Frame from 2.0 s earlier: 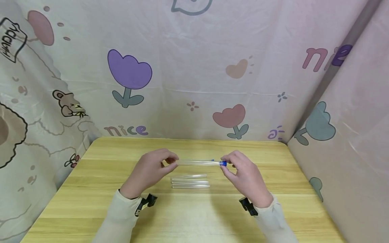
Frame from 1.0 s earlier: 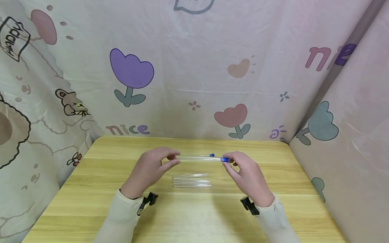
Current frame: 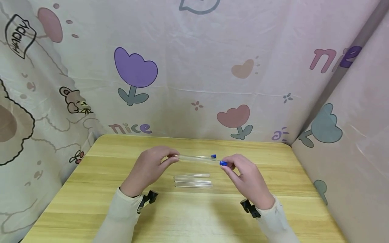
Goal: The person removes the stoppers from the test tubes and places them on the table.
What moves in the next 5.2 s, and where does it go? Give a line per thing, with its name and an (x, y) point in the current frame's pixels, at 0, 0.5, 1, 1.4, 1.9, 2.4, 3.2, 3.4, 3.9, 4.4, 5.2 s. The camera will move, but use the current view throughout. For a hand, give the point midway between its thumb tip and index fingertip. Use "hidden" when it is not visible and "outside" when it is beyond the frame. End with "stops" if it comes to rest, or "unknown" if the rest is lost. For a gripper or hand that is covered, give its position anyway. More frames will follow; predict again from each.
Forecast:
clear test tube: (199, 159) (197, 161) (199, 159) (199, 160) (198, 159) (198, 159) (197, 158) (197, 159) (194, 159) (193, 163) (194, 169)
left hand: (174, 160) (174, 157) (175, 161) (174, 161) (173, 157) (173, 158) (172, 157) (172, 157) (171, 159) (170, 165) (173, 168)

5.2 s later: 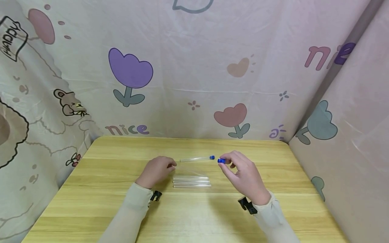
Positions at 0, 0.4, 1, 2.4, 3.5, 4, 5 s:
blue stopper: (222, 161) (221, 161) (221, 161) (233, 157) (238, 172) (238, 174) hidden
left hand: (171, 169) (171, 173) (172, 174) (173, 156) (172, 159) (170, 159) (166, 155)
right hand: (217, 165) (216, 166) (216, 165) (227, 159) (235, 176) (237, 171) (222, 162)

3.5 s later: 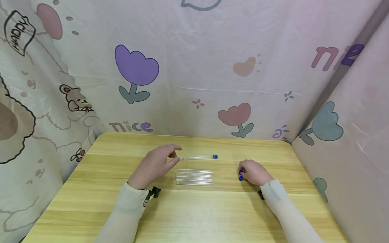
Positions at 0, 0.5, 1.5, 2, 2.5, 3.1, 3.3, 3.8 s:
right hand: (238, 175) (240, 170) (226, 161) (226, 162) (224, 164) (222, 167) stops

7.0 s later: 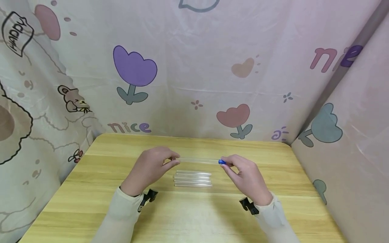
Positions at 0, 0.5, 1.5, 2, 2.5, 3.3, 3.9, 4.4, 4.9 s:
clear test tube: (199, 161) (196, 162) (198, 161) (197, 160) (198, 160) (196, 161) (197, 159) (198, 164) (196, 168)
right hand: (218, 166) (214, 172) (216, 169) (215, 171) (217, 170) (214, 169) (222, 164) stops

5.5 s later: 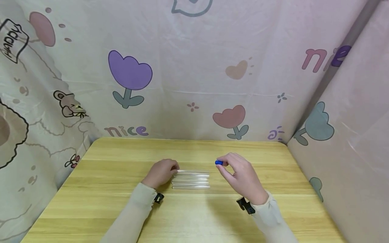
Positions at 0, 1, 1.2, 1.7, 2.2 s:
blue stopper: (219, 163) (220, 161) (221, 162) (221, 162) (243, 168)
left hand: (174, 173) (171, 157) stops
right hand: (214, 166) (215, 165) (215, 163) (216, 166) (239, 173)

